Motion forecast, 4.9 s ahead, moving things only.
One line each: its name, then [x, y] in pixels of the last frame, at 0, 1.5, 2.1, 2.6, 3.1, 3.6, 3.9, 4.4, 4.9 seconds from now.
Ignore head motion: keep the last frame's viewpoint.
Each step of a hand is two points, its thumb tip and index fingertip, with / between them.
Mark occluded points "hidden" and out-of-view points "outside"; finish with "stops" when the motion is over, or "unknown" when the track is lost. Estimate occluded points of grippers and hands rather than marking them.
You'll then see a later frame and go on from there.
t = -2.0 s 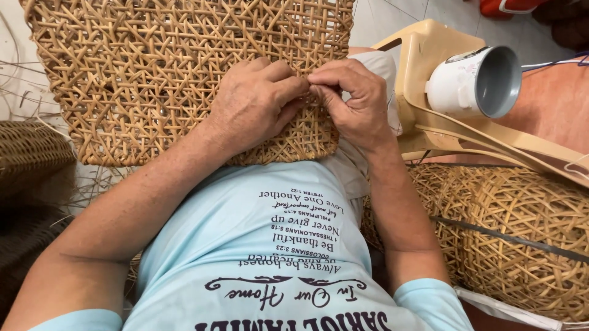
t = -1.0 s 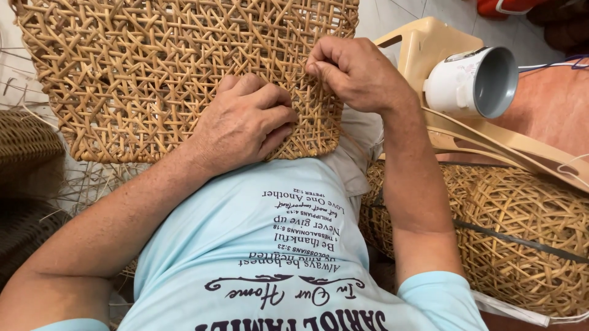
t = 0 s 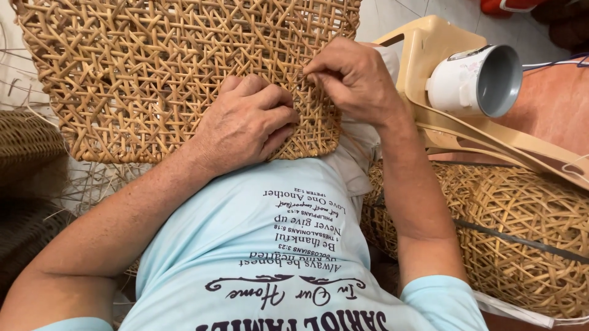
thin rattan strand: [307, 78] [320, 91] [316, 89] [317, 93] [319, 93] [317, 98] [318, 98] [319, 91] [316, 91]
left hand: [298, 126]/[294, 119] [298, 126]/[293, 120] [299, 124]/[295, 120] [300, 124]/[295, 119] [300, 125]/[295, 120] [298, 125]/[295, 119] [296, 118]/[297, 102] [298, 86]/[295, 79] [311, 66]/[296, 75]
right hand: [317, 74]/[306, 75] [322, 86]/[322, 75] [320, 87]/[314, 81] [323, 94]/[316, 85] [323, 92]/[320, 86] [326, 88]/[326, 97] [328, 92]/[328, 101] stops

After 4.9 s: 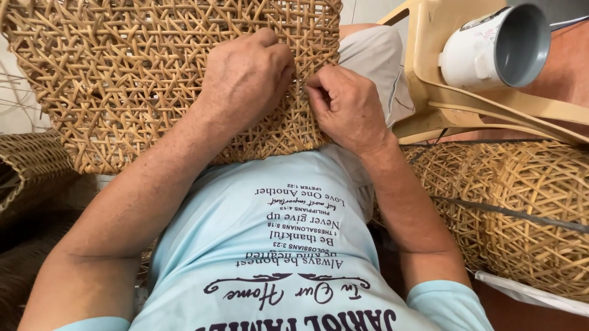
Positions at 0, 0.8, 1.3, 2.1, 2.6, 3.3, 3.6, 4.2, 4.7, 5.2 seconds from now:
thin rattan strand: [301, 85] [300, 86] [301, 83] [297, 83] [298, 83] [285, 65] [285, 61] [280, 53] [280, 55] [274, 53]
left hand: [293, 59]/[279, 70] [277, 57]/[277, 63] [273, 59]/[275, 63] [279, 69]/[272, 74] [290, 61]/[277, 67] [277, 39]/[271, 43] [281, 38]/[270, 28] [271, 36]/[258, 45] [278, 38]/[254, 40] [271, 34]/[244, 42]
right hand: [314, 85]/[313, 93] [308, 85]/[311, 89] [310, 87]/[310, 90] [309, 90]/[311, 93] [307, 92]/[310, 93] [287, 83]/[306, 92] [313, 82]/[307, 87] [300, 69]/[324, 29] [299, 75]/[325, 32] [310, 62]/[325, 31]

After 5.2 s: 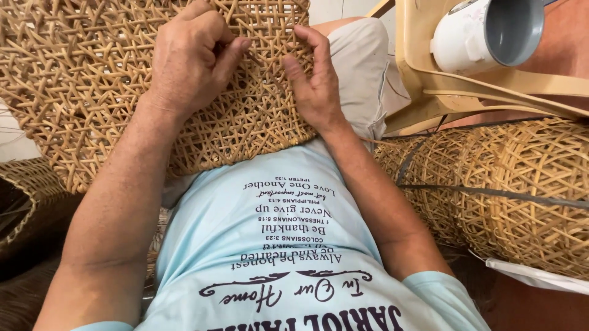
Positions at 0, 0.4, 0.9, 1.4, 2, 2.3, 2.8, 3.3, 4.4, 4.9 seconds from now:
woven rattan basket with a flat rectangular side: [155, 80] [157, 78] [150, 76] [151, 83] [150, 93] [148, 94] [150, 92] [154, 90] stops
thin rattan strand: [251, 57] [250, 54] [248, 54] [250, 58] [244, 48] [236, 50] [245, 55] [243, 54] [246, 56] [240, 59]
left hand: [246, 39]/[219, 48] [242, 36]/[219, 47] [243, 42]/[224, 44] [240, 43]/[224, 47] [236, 32]/[223, 38] [232, 53]/[221, 38] [233, 78]/[233, 55] [226, 84]/[226, 61] [231, 79]/[236, 58] [231, 82]/[232, 62]
right hand: [287, 62]/[300, 30] [278, 76]/[301, 28] [290, 59]/[307, 21] [244, 65]/[246, 55] [249, 61]/[246, 43] [245, 59]/[249, 56] [265, 60]/[255, 62] [264, 66]/[264, 60] [258, 53]/[253, 56] [261, 56]/[264, 64]

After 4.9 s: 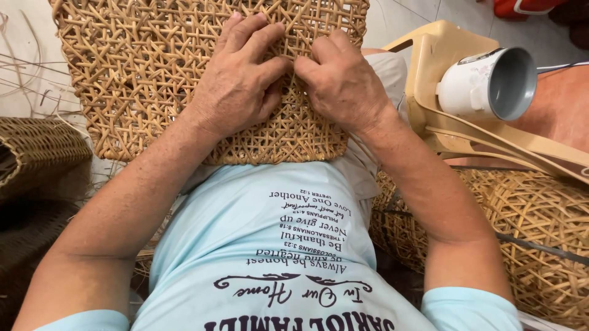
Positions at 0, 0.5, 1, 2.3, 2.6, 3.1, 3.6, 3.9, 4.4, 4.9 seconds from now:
thin rattan strand: [292, 63] [294, 65] [298, 62] [303, 68] hidden hidden hidden hidden hidden hidden
left hand: [278, 83]/[284, 64] [280, 84]/[286, 63] [283, 82]/[282, 61] [331, 30]/[331, 12] [362, 43]/[337, 38] [359, 49]/[347, 22] [349, 43]/[344, 22] [340, 37]/[337, 25] [330, 37]/[329, 26] [332, 42]/[329, 32]
right hand: [311, 65]/[312, 73] [307, 63]/[300, 68] [308, 67]/[302, 67] [314, 74]/[310, 76] [312, 74]/[313, 79] [311, 74]/[317, 83] [315, 75]/[312, 77] stops

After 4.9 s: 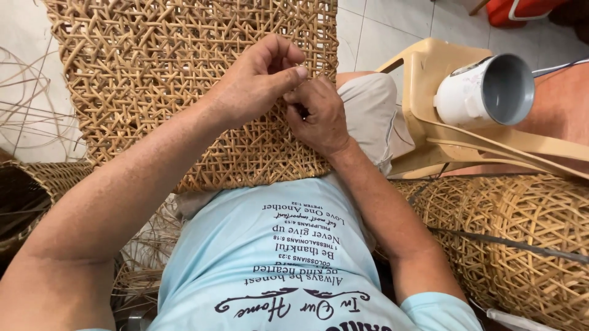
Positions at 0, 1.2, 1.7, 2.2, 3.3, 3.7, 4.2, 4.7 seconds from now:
left hand: [304, 72]/[301, 63] [309, 82]/[308, 69] [330, 108]/[330, 82] [321, 93]/[321, 71] [302, 86]/[299, 75] [281, 97]/[279, 84] [270, 114]/[265, 99] [279, 121]/[277, 107]
right hand: [291, 99]/[291, 103] [297, 99]/[294, 101] [295, 103]/[294, 97] [294, 103]/[304, 108] [296, 100]/[299, 105] [294, 101]/[294, 105] stops

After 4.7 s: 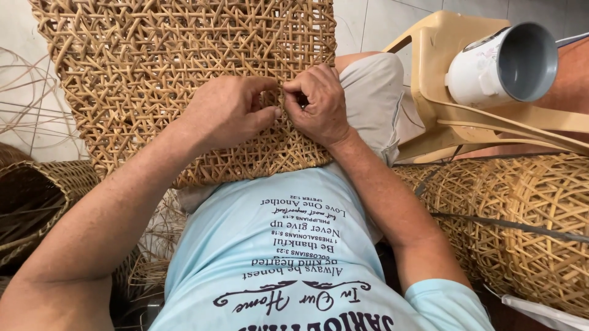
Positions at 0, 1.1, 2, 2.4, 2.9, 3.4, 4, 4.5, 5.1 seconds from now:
left hand: [275, 110]/[274, 96] [278, 85]/[271, 82] [277, 74]/[265, 82] [289, 56]/[293, 56] [332, 72]/[324, 52] [319, 73]/[314, 56] [303, 68]/[297, 58] [304, 75]/[301, 68] [308, 89]/[301, 84]
right hand: [289, 87]/[288, 91] [289, 87]/[290, 91] [291, 89]/[293, 93] [291, 89]/[295, 96] [290, 93]/[295, 93] [291, 91]/[304, 96] [290, 86]/[293, 87] [292, 84]/[299, 89] [288, 83]/[298, 95]

